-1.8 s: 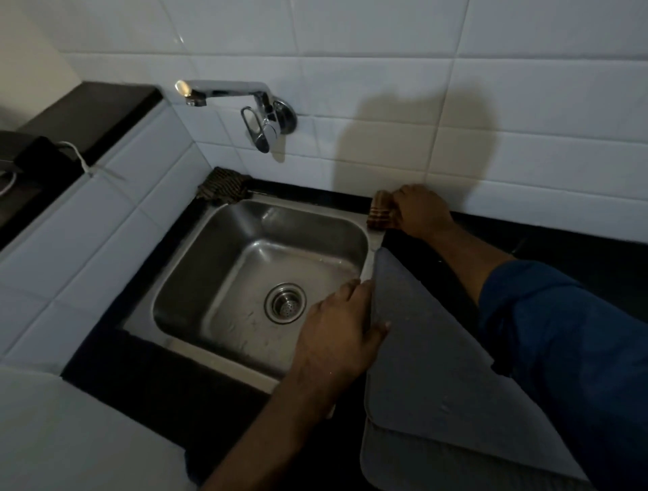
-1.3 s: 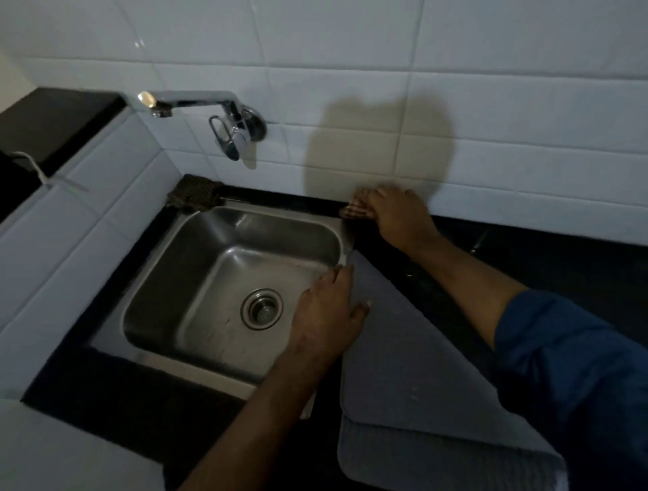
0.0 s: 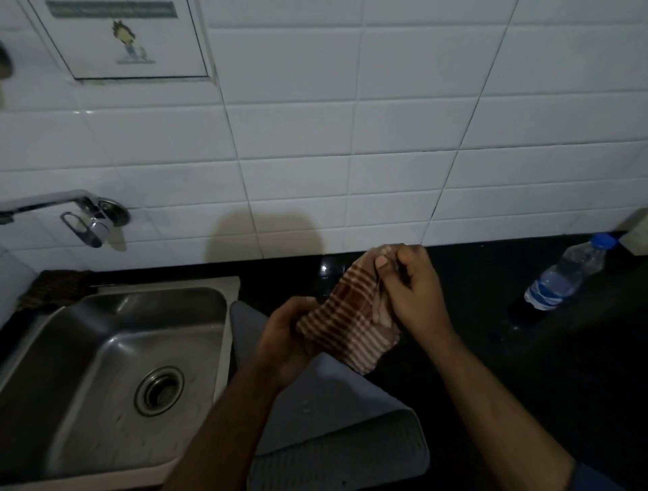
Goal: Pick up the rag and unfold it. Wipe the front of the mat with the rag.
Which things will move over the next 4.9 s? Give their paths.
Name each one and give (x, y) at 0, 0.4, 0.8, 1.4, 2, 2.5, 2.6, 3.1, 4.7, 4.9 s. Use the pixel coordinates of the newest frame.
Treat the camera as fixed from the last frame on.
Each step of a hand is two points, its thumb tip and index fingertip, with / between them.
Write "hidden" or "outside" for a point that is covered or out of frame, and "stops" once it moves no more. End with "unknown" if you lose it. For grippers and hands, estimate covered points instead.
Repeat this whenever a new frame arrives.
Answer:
red checkered rag: (354, 312) (352, 348) (325, 340) (317, 386) (340, 404) (387, 459) (402, 475) (344, 324) (377, 416) (436, 411)
gray silicone drying mat: (319, 410) (319, 410) (319, 410) (319, 410) (319, 410) (319, 410) (319, 410) (317, 394) (311, 400) (319, 400)
left hand: (318, 303)/(317, 315) (351, 317)/(356, 309) (319, 292)/(332, 285) (327, 307)/(311, 281) (349, 421)/(331, 386) (380, 410)/(376, 387) (385, 398)/(377, 376) (308, 450)/(281, 443) (281, 450)/(259, 441) (284, 452)/(254, 436)
right hand: (382, 260)/(379, 265) (355, 283)/(341, 278) (347, 292)/(332, 257) (337, 314)/(303, 284) (339, 349)/(351, 353) (380, 460)/(361, 441) (380, 449)/(370, 444) (322, 311)/(318, 311) (417, 424)/(390, 418) (422, 373)/(397, 395)

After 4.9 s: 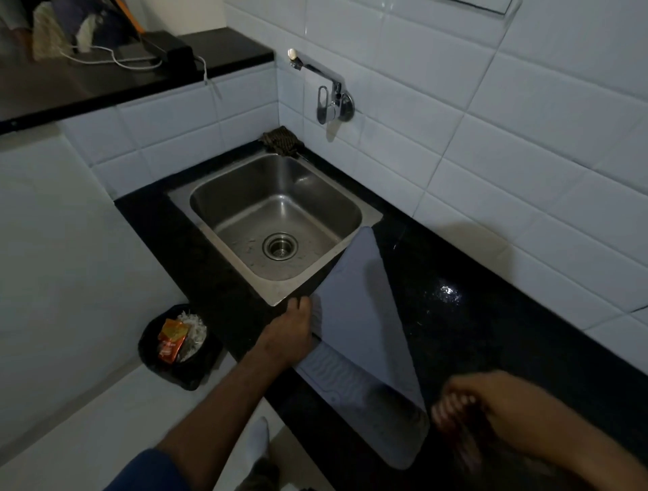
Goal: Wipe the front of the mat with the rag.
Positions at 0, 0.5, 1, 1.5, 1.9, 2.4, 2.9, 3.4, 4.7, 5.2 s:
red checkered rag: (458, 423) (334, 268) (441, 418) (361, 216) (359, 269) (418, 379) (361, 236) (356, 315) (361, 268) (377, 293)
gray silicone drying mat: (364, 344) (360, 352) (362, 341) (363, 339) (361, 339) (359, 327) (358, 342) (369, 344) (360, 339) (369, 341)
left hand: (319, 335)/(311, 308) (311, 335)/(310, 325) (317, 339)/(317, 332) (321, 346)/(317, 338) (313, 344)/(315, 327) (326, 338)/(318, 322) (304, 375)/(306, 353) (313, 342)/(318, 323) (311, 342)/(315, 325) (321, 330)/(316, 323)
right hand: (473, 397)/(433, 385) (330, 291)/(325, 271) (433, 413)/(402, 387) (368, 228)/(367, 216) (358, 281)/(351, 267) (426, 385)/(420, 376) (370, 245)/(372, 237) (366, 317)/(353, 299) (357, 271)/(344, 264) (394, 320)/(381, 315)

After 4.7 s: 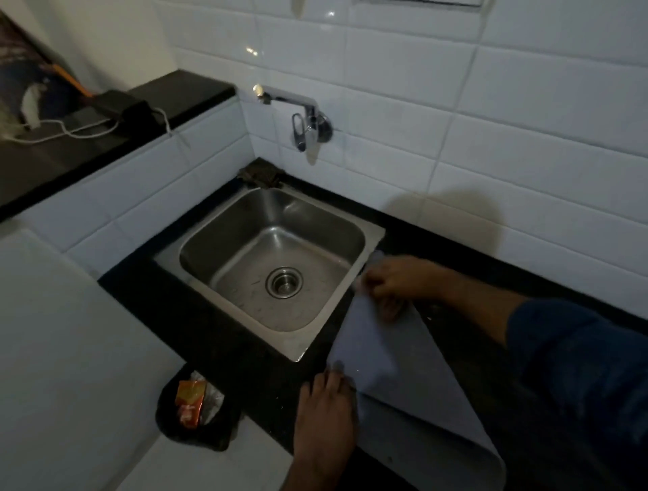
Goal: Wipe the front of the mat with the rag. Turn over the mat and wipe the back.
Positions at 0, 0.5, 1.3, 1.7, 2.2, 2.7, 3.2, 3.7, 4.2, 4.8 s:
red checkered rag: (383, 299) (408, 324) (592, 490) outside outside outside (437, 306) (368, 381) (392, 409) (388, 374)
gray silicone drying mat: (405, 385) (413, 385) (413, 385) (456, 395) (466, 382) (449, 376) stops
left hand: (351, 398)/(349, 374) (358, 382)/(350, 371) (361, 347)/(359, 349) (441, 291)/(442, 301) (518, 286)/(503, 276) (451, 311)/(449, 317) (414, 368)/(397, 351) (364, 369)/(362, 357) (396, 358)/(388, 366) (451, 435)/(455, 415)
right hand: (380, 304)/(363, 298) (433, 350)/(418, 349) (603, 464)/(554, 432) outside/(604, 490) outside outside/(628, 457) (433, 291)/(424, 281) (394, 344)/(362, 352) (420, 372)/(372, 384) (464, 357)/(408, 363)

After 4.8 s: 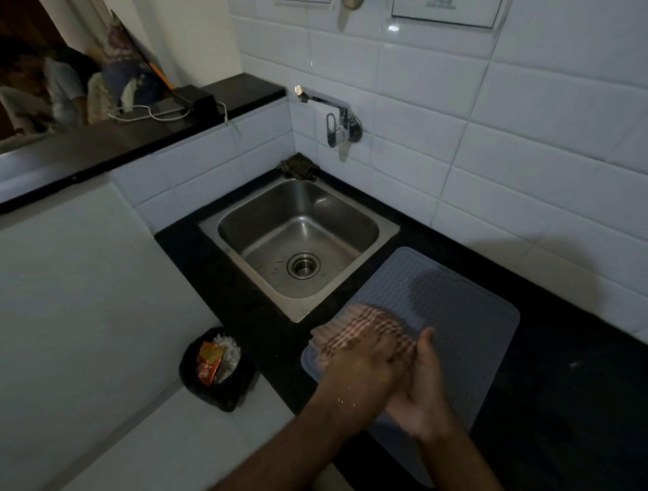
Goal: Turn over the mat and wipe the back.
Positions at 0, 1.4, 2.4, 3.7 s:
red checkered rag: (359, 329) (360, 315) (349, 341) (364, 350)
left hand: (402, 384)/(409, 370) (325, 376)/(320, 357) (320, 409)/(309, 402) (306, 412)/(306, 403)
right hand: (429, 327)/(378, 324) (371, 331)/(351, 320) (350, 370)/(324, 362) (381, 358)/(355, 359)

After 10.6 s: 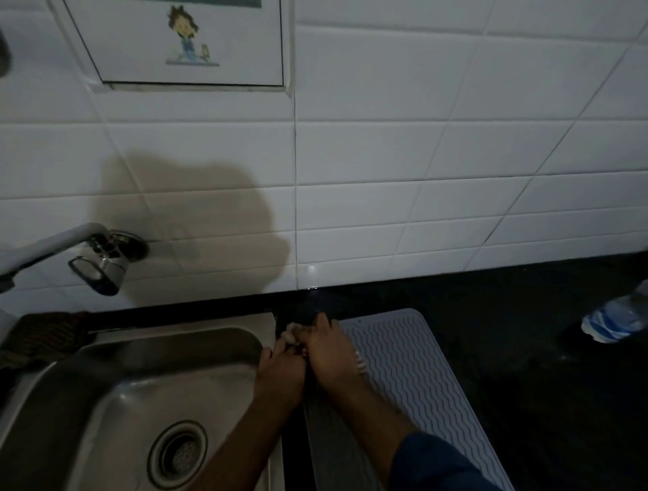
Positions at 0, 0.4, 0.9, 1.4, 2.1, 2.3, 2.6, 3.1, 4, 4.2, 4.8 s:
red checkered rag: (297, 336) (373, 317) (411, 339) (332, 331) (375, 385) (385, 348) (420, 346) (336, 377) (350, 398) (440, 385) outside
left hand: (315, 366)/(312, 343) (320, 379)/(303, 339) (329, 377)/(314, 334) (317, 382)/(299, 345) (314, 376)/(309, 343) (320, 379)/(306, 343) (324, 406)/(314, 346) (317, 432)/(306, 371) (319, 433)/(322, 381) (319, 437)/(320, 382) (339, 452)/(338, 401)
right hand: (302, 341)/(298, 325) (378, 328)/(371, 312) (351, 329)/(348, 319) (337, 343)/(336, 329) (325, 380)/(327, 347) (386, 368)/(385, 344) (414, 349)/(415, 334) (346, 397)/(341, 374) (353, 429)/(347, 395) (438, 411)/(434, 380) (321, 467)/(322, 441)

